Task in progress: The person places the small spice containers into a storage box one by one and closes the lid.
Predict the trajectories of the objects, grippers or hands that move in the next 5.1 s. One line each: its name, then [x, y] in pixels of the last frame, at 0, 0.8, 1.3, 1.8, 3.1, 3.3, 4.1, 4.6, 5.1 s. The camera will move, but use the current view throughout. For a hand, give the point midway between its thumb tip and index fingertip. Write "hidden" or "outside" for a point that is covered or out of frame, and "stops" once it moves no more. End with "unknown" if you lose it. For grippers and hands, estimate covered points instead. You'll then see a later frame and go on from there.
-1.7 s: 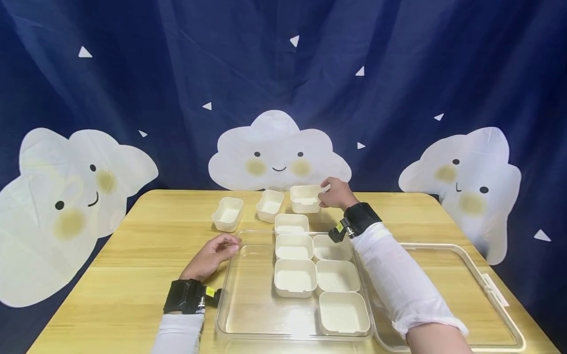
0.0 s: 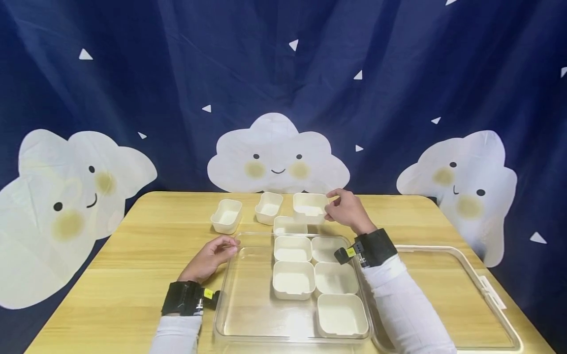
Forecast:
small white spice container: [310, 207] [314, 218] [316, 225] [319, 229] [306, 247] [306, 248] [303, 256] [298, 264] [295, 273]
right hand: [325, 203] [332, 215] [334, 222] [336, 224] [319, 238] [318, 239] [316, 246] [313, 253] [310, 258]

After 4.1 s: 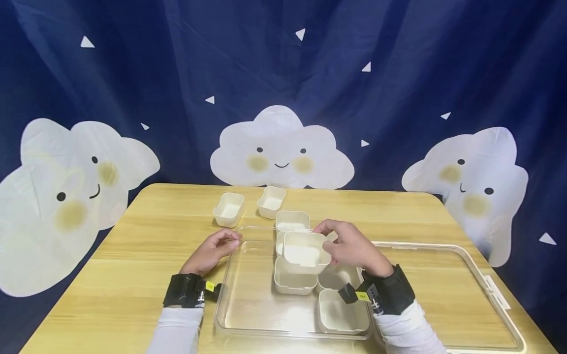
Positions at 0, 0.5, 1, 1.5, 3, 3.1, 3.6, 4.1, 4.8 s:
small white spice container: [306, 252] [301, 260] [298, 269] [297, 277] [299, 294] [298, 294] [295, 294] [298, 300] [298, 303]
right hand: [319, 242] [316, 249] [313, 255] [311, 261] [313, 277] [313, 276] [311, 278] [313, 281] [312, 285]

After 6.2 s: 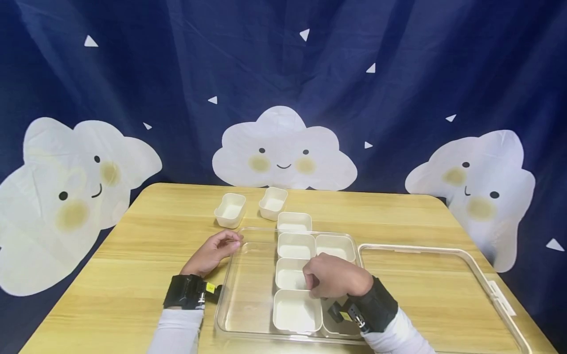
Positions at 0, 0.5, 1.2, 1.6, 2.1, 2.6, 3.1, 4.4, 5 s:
right hand: [314, 293] [313, 294] [309, 294] [303, 263] [311, 242] [307, 226] [302, 214] [287, 203] [299, 215]

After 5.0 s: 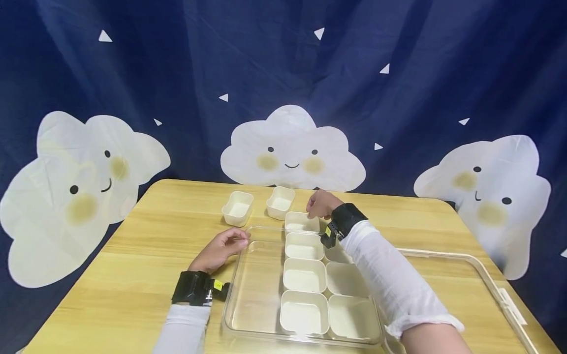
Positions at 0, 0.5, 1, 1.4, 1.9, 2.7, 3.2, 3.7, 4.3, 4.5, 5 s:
small white spice container: [302, 223] [302, 223] [303, 222] [302, 220] [304, 218] [304, 215] [303, 213] [302, 212] [296, 211] [292, 210] [287, 213]
right hand: [307, 216] [311, 217] [313, 216] [315, 215] [317, 212] [318, 209] [317, 207] [314, 204] [309, 202] [306, 202] [300, 204]

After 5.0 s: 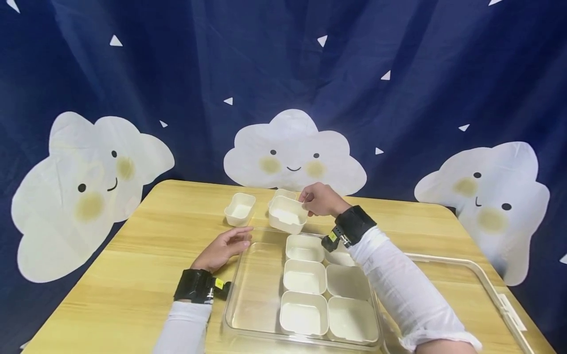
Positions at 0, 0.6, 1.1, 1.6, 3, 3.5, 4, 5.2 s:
small white spice container: [288, 214] [280, 216] [274, 221] [270, 224] [270, 232] [270, 234] [268, 238] [267, 241]
right hand: [301, 206] [293, 207] [286, 211] [283, 214] [282, 223] [282, 224] [279, 227] [280, 231]

